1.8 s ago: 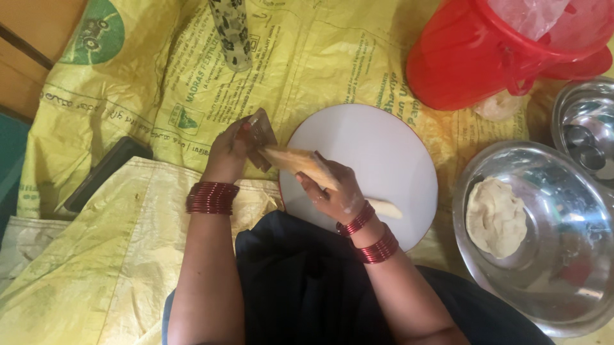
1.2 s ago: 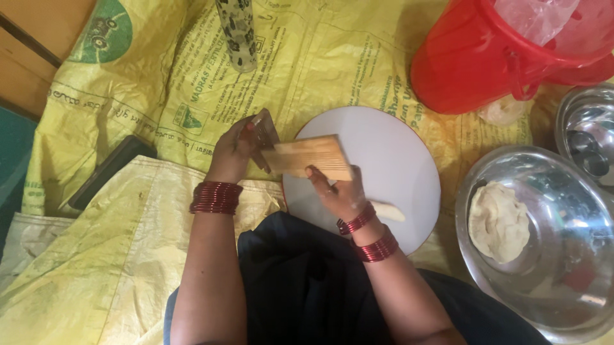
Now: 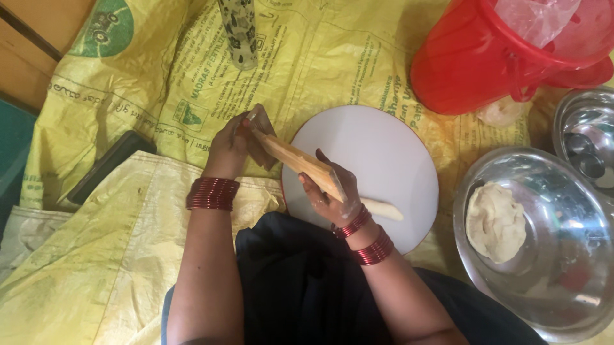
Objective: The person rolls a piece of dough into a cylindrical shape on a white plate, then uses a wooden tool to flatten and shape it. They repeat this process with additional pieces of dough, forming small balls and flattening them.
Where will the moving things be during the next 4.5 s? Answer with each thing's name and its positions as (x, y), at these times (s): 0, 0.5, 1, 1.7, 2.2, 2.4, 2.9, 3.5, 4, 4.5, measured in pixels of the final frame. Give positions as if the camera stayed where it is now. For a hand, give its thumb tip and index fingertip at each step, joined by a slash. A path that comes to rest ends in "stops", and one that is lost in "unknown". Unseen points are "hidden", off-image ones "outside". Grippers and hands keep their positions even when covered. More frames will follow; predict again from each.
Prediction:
light ridged wooden paddle: (299, 163) (303, 171) (301, 161) (305, 169) (299, 172) (303, 165) (303, 163) (344, 145) (327, 140) (297, 147)
dark brown wooden paddle: (260, 134) (260, 136) (261, 138) (256, 137) (261, 137) (259, 137) (260, 136) (247, 122) (241, 109) (245, 108)
left hand: (244, 125)/(248, 114) (242, 130)/(246, 114) (241, 125)/(244, 115) (236, 127)/(239, 115) (244, 129)/(245, 116) (243, 128)/(246, 116) (248, 127)/(250, 117) (229, 113)/(227, 107) (205, 108)/(209, 102) (212, 110)/(214, 99)
right hand: (302, 173)/(303, 170) (301, 180)/(303, 164) (302, 176)/(314, 150) (306, 178)/(309, 161) (301, 180)/(306, 159) (305, 175)/(304, 167) (308, 172)/(307, 167) (337, 165)/(345, 152) (328, 176)/(325, 166) (304, 171)/(302, 170)

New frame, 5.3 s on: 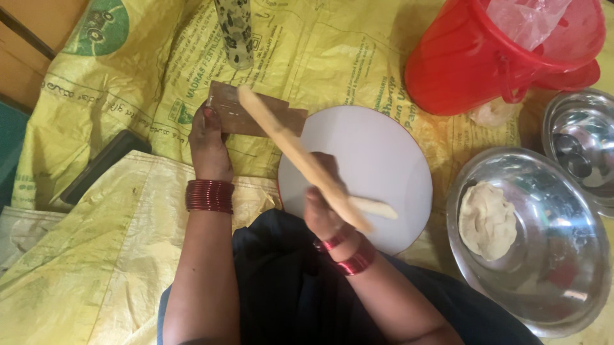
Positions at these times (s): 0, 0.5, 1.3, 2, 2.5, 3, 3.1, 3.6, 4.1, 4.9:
light ridged wooden paddle: (305, 160) (286, 152) (301, 158) (288, 160) (289, 168) (312, 149) (319, 149) (291, 160) (288, 151) (285, 157)
dark brown wooden paddle: (255, 113) (260, 112) (256, 118) (242, 112) (245, 115) (248, 126) (249, 127) (254, 120) (261, 117) (252, 118)
left hand: (207, 109)/(215, 97) (207, 109)/(214, 99) (212, 107)/(214, 101) (209, 108)/(211, 98) (234, 115)/(235, 101) (233, 116)/(234, 107) (228, 114)/(231, 106) (202, 109)/(213, 102) (203, 110)/(218, 99) (201, 110)/(211, 97)
right hand: (307, 187)/(307, 159) (295, 178)/(299, 163) (303, 188)/(304, 171) (288, 176)/(299, 166) (287, 178)/(290, 172) (310, 169)/(313, 164) (316, 173)/(322, 160) (293, 187)/(299, 169) (289, 174)/(297, 157) (285, 179)/(291, 156)

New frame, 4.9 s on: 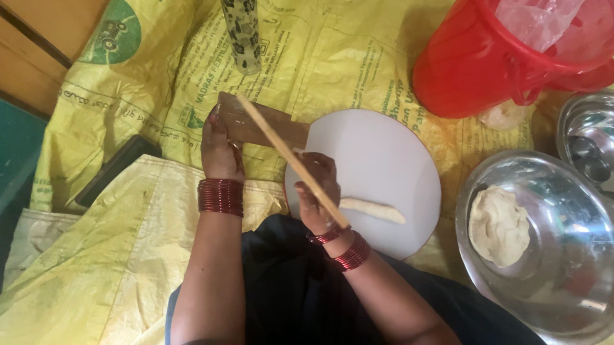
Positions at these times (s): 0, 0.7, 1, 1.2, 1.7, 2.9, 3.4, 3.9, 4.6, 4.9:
light ridged wooden paddle: (293, 161) (295, 158) (289, 154) (295, 159) (298, 162) (382, 129) (393, 139) (444, 143) (564, 145) (534, 128)
dark brown wooden paddle: (261, 124) (265, 128) (270, 126) (268, 127) (268, 127) (254, 135) (262, 156) (266, 150) (308, 150) (310, 146)
left hand: (212, 117)/(221, 105) (216, 117)/(226, 103) (215, 117)/(226, 103) (216, 117)/(227, 104) (214, 119)/(225, 106) (239, 128)/(227, 117) (228, 120)/(226, 118) (264, 141)/(261, 132) (315, 160)/(302, 129) (317, 161)/(301, 126)
right hand: (292, 183)/(298, 161) (296, 179)/(299, 161) (294, 177)/(298, 166) (296, 180)/(304, 168) (298, 186)/(299, 176) (386, 137)/(379, 134) (391, 147)/(395, 145) (443, 141)/(436, 137) (548, 149)/(560, 144) (532, 146)/(534, 141)

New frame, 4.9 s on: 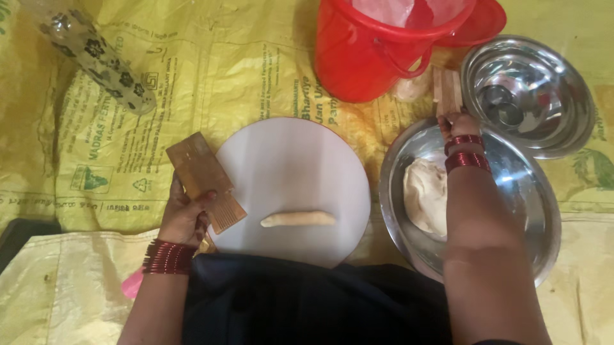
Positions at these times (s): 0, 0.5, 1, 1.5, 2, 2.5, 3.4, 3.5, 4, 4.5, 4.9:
light ridged wooden paddle: (447, 93) (438, 98) (422, 93) (420, 98) stops
dark brown wooden paddle: (205, 182) (211, 183) (215, 183) (206, 184) (186, 183) (156, 176) (165, 175) (192, 179) (229, 177) (175, 150) (196, 174)
left hand: (215, 197)/(193, 163) (220, 199)/(194, 160) (223, 205)/(200, 162) (213, 199)/(198, 165) (192, 196)/(171, 168) (161, 191)/(140, 164) (172, 191)/(146, 160) (192, 195)/(170, 163) (221, 211)/(211, 189) (137, 180)/(172, 181) (175, 183)/(193, 191)
right hand: (451, 111)/(453, 104) (444, 107)/(451, 99) (404, 111)/(407, 106) (270, 219)/(270, 199) (314, 175)/(347, 160) (227, 273)/(226, 249) (223, 184)/(205, 192) (222, 186)/(206, 191) (229, 192)/(229, 190) (240, 199)/(250, 175) (244, 208)/(252, 186)

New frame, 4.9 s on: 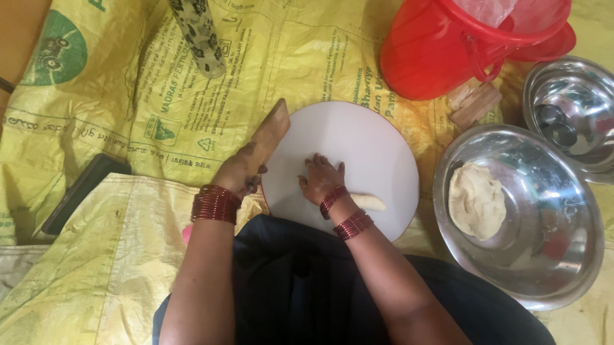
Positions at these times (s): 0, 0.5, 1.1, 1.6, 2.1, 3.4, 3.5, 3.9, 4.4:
dark brown wooden paddle: (267, 137) (270, 133) (306, 148) (313, 152) (323, 156) stops
cylindrical dough roll: (366, 201) (366, 201) (366, 201) (366, 201) (366, 201) (366, 201) (366, 201) (413, 204) (418, 194)
left hand: (250, 142)/(260, 153) (254, 146)/(258, 153) (295, 180)/(285, 148) (295, 188)/(286, 151) (329, 228)/(321, 218) (336, 228)/(330, 223) (335, 228)/(327, 222) (329, 200)/(320, 193) (353, 210)/(377, 177)
right hand: (301, 179)/(309, 160) (301, 181)/(307, 161) (382, 161)/(409, 162) (410, 151)/(418, 147) (452, 157)/(452, 152) (456, 152)/(454, 147) (478, 149)/(476, 143) (489, 182)/(499, 167) (477, 192)/(473, 181)

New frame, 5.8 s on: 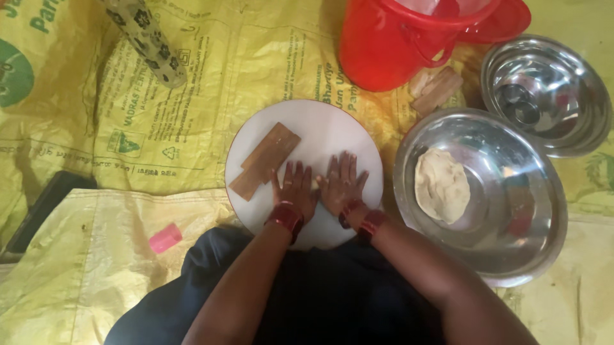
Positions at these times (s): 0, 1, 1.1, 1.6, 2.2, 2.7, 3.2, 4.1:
cylindrical dough roll: (318, 181) (320, 194) (321, 195) (316, 167) (313, 167) (319, 185) (315, 185) (286, 187)
left hand: (317, 190)/(308, 165) (318, 215)/(315, 187) (318, 224)/(315, 192) (313, 165)/(313, 142) (313, 177)/(315, 152) (317, 205)/(313, 175) (329, 191)/(327, 167) (336, 187)/(334, 171)
right hand: (319, 177)/(336, 156) (321, 203)/(326, 177) (321, 207)/(328, 181) (318, 152)/(329, 134) (313, 161)/(320, 140) (336, 162)/(337, 152) (345, 187)/(347, 176) (335, 179)/(338, 174)

